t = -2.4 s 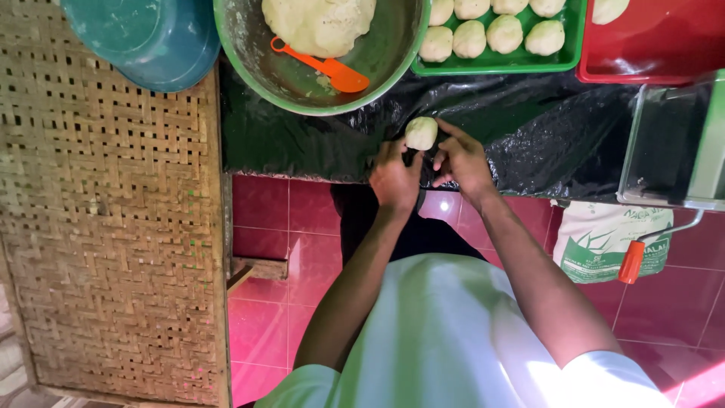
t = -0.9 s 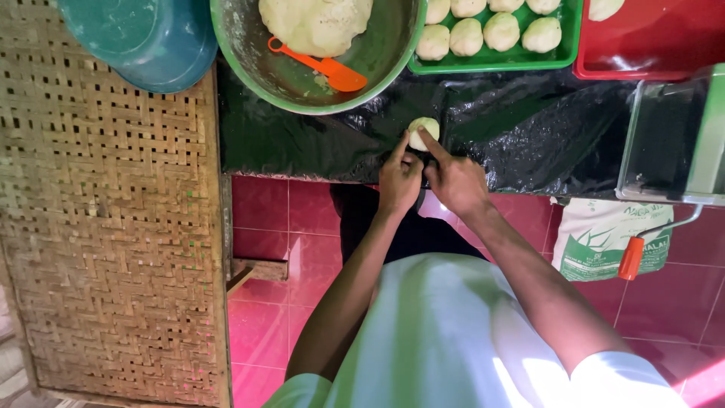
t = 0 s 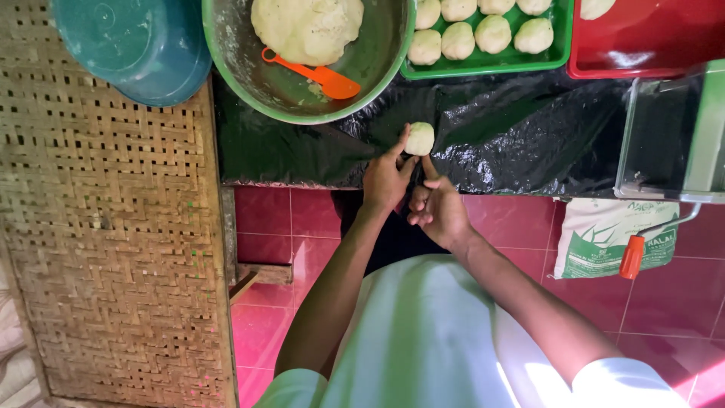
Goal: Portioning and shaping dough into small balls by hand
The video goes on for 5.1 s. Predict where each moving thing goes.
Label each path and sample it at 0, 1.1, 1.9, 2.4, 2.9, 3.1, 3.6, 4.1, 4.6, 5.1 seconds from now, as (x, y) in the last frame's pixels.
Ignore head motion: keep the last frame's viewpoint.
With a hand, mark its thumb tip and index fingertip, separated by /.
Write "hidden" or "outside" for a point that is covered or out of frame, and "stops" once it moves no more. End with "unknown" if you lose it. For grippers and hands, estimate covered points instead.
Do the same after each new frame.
small dough ball: (419, 138) (416, 138) (418, 137) (420, 137) (417, 137) (428, 131) (616, 36) (611, 31) (603, 38) (599, 41)
left hand: (416, 163)/(410, 126) (415, 184)/(402, 149) (412, 140)/(403, 132) (412, 153)/(417, 120) (407, 149)/(401, 125) (408, 150)/(403, 127) (418, 155)/(409, 127) (421, 154)/(410, 127) (422, 149)/(412, 127) (418, 148)/(410, 127)
right hand: (427, 178)/(428, 153) (422, 199)/(422, 150) (430, 170)/(429, 140) (427, 178)/(419, 133) (413, 159)/(419, 117) (417, 151)/(427, 112) (596, 42)/(639, 21) (600, 51)/(632, 16) (607, 49)/(613, 31) (517, 90)/(512, 78)

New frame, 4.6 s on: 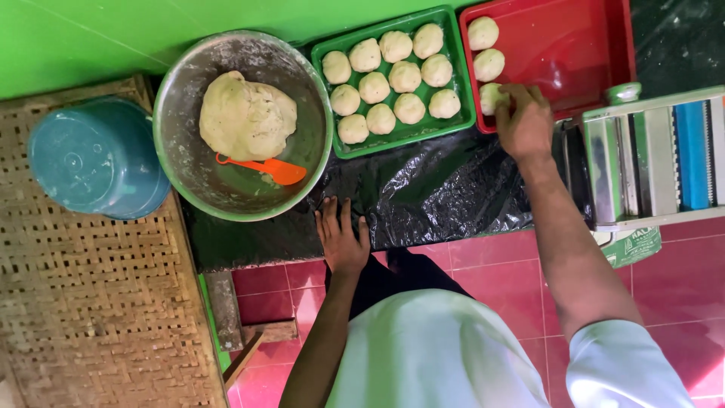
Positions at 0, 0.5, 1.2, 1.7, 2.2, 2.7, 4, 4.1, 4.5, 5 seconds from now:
left hand: (363, 216)/(349, 199) (359, 216)/(348, 200) (233, 174)/(219, 158) (256, 156)/(229, 97) (278, 155)/(232, 98) (261, 150)/(232, 96) (261, 144)/(236, 99) (259, 150)/(236, 99) (249, 157)/(237, 97) (251, 158)/(240, 98)
right hand: (499, 107)/(500, 92) (424, 162)/(417, 154) (268, 187)/(257, 172) (256, 167)/(267, 135) (253, 144)/(253, 96) (249, 134)/(254, 107) (244, 135)/(241, 115) (245, 134)/(245, 119) (245, 146)/(245, 97) (252, 140)/(253, 126)

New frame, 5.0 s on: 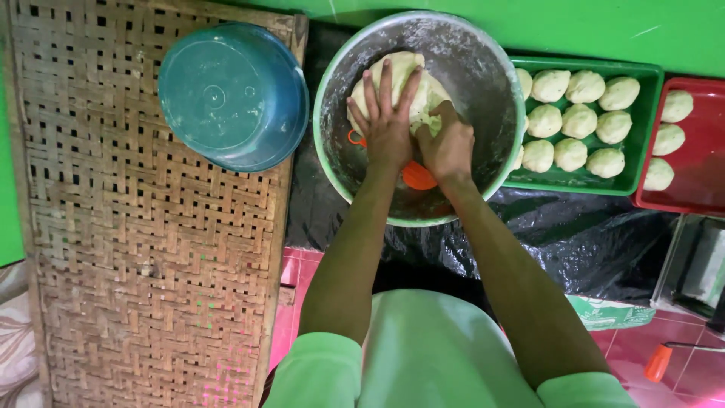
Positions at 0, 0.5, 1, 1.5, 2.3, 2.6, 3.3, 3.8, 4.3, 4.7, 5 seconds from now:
small dough ball: (431, 122) (457, 142) (465, 144) (516, 186) (499, 191) (476, 164) (498, 180) (488, 172) (483, 165) (458, 131) (464, 142)
left hand: (388, 136)/(416, 71) (422, 145)/(414, 68) (423, 148)/(415, 70) (429, 141)/(416, 64) (427, 141)/(415, 64) (429, 143)/(412, 67) (427, 142)/(411, 67) (428, 143)/(412, 66) (424, 140)/(411, 65) (399, 136)/(410, 66) (405, 131)/(412, 69)
right hand: (426, 131)/(435, 116) (451, 141)/(448, 128) (462, 134)/(474, 114) (537, 162)/(512, 159) (503, 146)/(488, 169) (506, 143)/(481, 132) (537, 138)/(500, 161) (519, 143)/(493, 141) (501, 139)/(489, 127) (442, 123)/(446, 132) (415, 134)/(438, 127)

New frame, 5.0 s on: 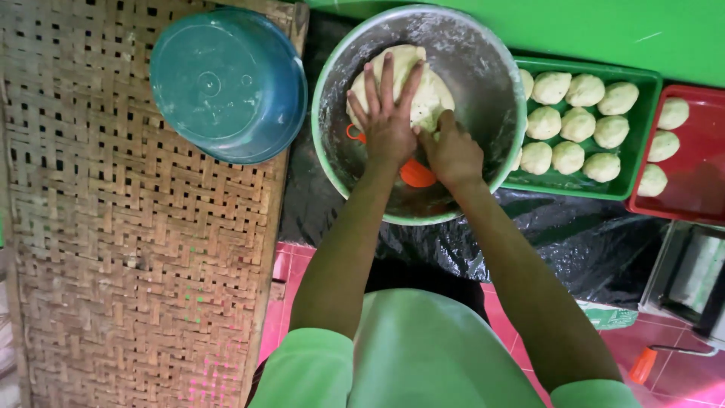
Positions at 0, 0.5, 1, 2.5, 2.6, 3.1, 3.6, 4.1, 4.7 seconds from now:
small dough ball: (469, 141) (483, 167) (499, 197) (556, 289) (565, 297) (569, 316) (548, 300) (514, 278) (502, 261)
left hand: (408, 129)/(417, 66) (386, 135)/(419, 66) (431, 139)/(420, 57) (541, 242)/(541, 275) (549, 254)/(544, 284) (575, 330)/(574, 307) (540, 283)/(535, 271) (497, 254)/(496, 250) (483, 249)/(484, 239)
right hand: (419, 131)/(442, 126) (428, 137)/(437, 146) (503, 166)/(501, 160) (629, 282)/(555, 267) (642, 287)/(560, 280) (648, 271)/(576, 296) (588, 280)/(568, 298) (556, 252)/(533, 275) (558, 245)/(532, 272)

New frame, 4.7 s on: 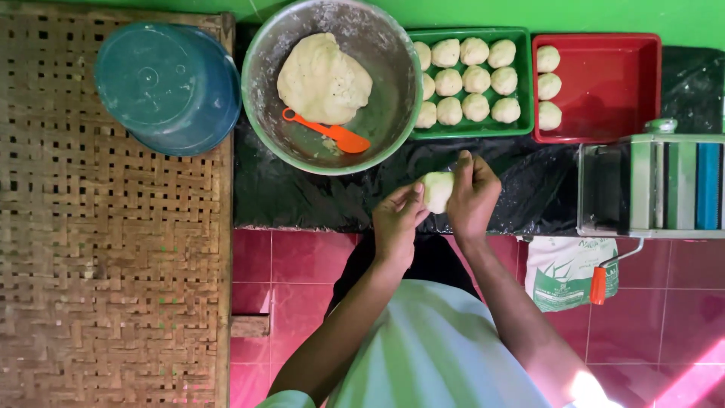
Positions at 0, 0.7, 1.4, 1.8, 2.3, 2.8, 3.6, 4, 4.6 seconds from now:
small dough ball: (437, 190) (435, 191) (423, 189) (424, 191) (421, 190) stops
left hand: (421, 187)/(424, 184) (430, 195)/(417, 186) (421, 188)/(409, 181) (422, 199)/(420, 170) (420, 207)/(420, 178) (422, 206)/(417, 177) (424, 205)/(418, 179) (421, 201)/(415, 172) (413, 223)/(417, 194)
right hand: (469, 154)/(457, 185) (461, 172)/(445, 179) (418, 209)/(430, 180) (423, 215)/(440, 180) (425, 220)/(431, 198) (419, 230)/(426, 203) (426, 240)/(426, 202) (431, 227)/(430, 196) (424, 226)/(423, 186)

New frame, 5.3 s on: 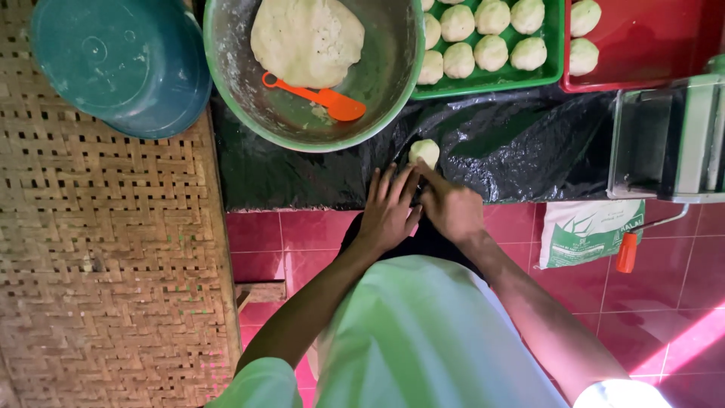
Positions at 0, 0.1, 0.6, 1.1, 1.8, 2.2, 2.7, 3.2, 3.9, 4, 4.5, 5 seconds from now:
left hand: (420, 205)/(419, 171) (420, 205)/(423, 176) (426, 205)/(426, 173) (426, 206)/(426, 170) (409, 183)/(416, 163) (417, 185)/(413, 148) (420, 170)/(417, 141) (426, 175)/(417, 139) (423, 176)/(418, 139) (422, 176)/(417, 140) (426, 177)/(418, 140) (414, 196)/(409, 154)
right hand: (428, 194)/(419, 163) (449, 177)/(446, 143) (435, 160)/(423, 144) (439, 157)/(432, 143) (437, 172)/(433, 139) (434, 179)/(428, 140) (441, 184)/(437, 148) (442, 165)/(435, 139) (435, 185)/(432, 154) (443, 185)/(440, 150) (427, 209)/(431, 160) (427, 210)/(429, 166)

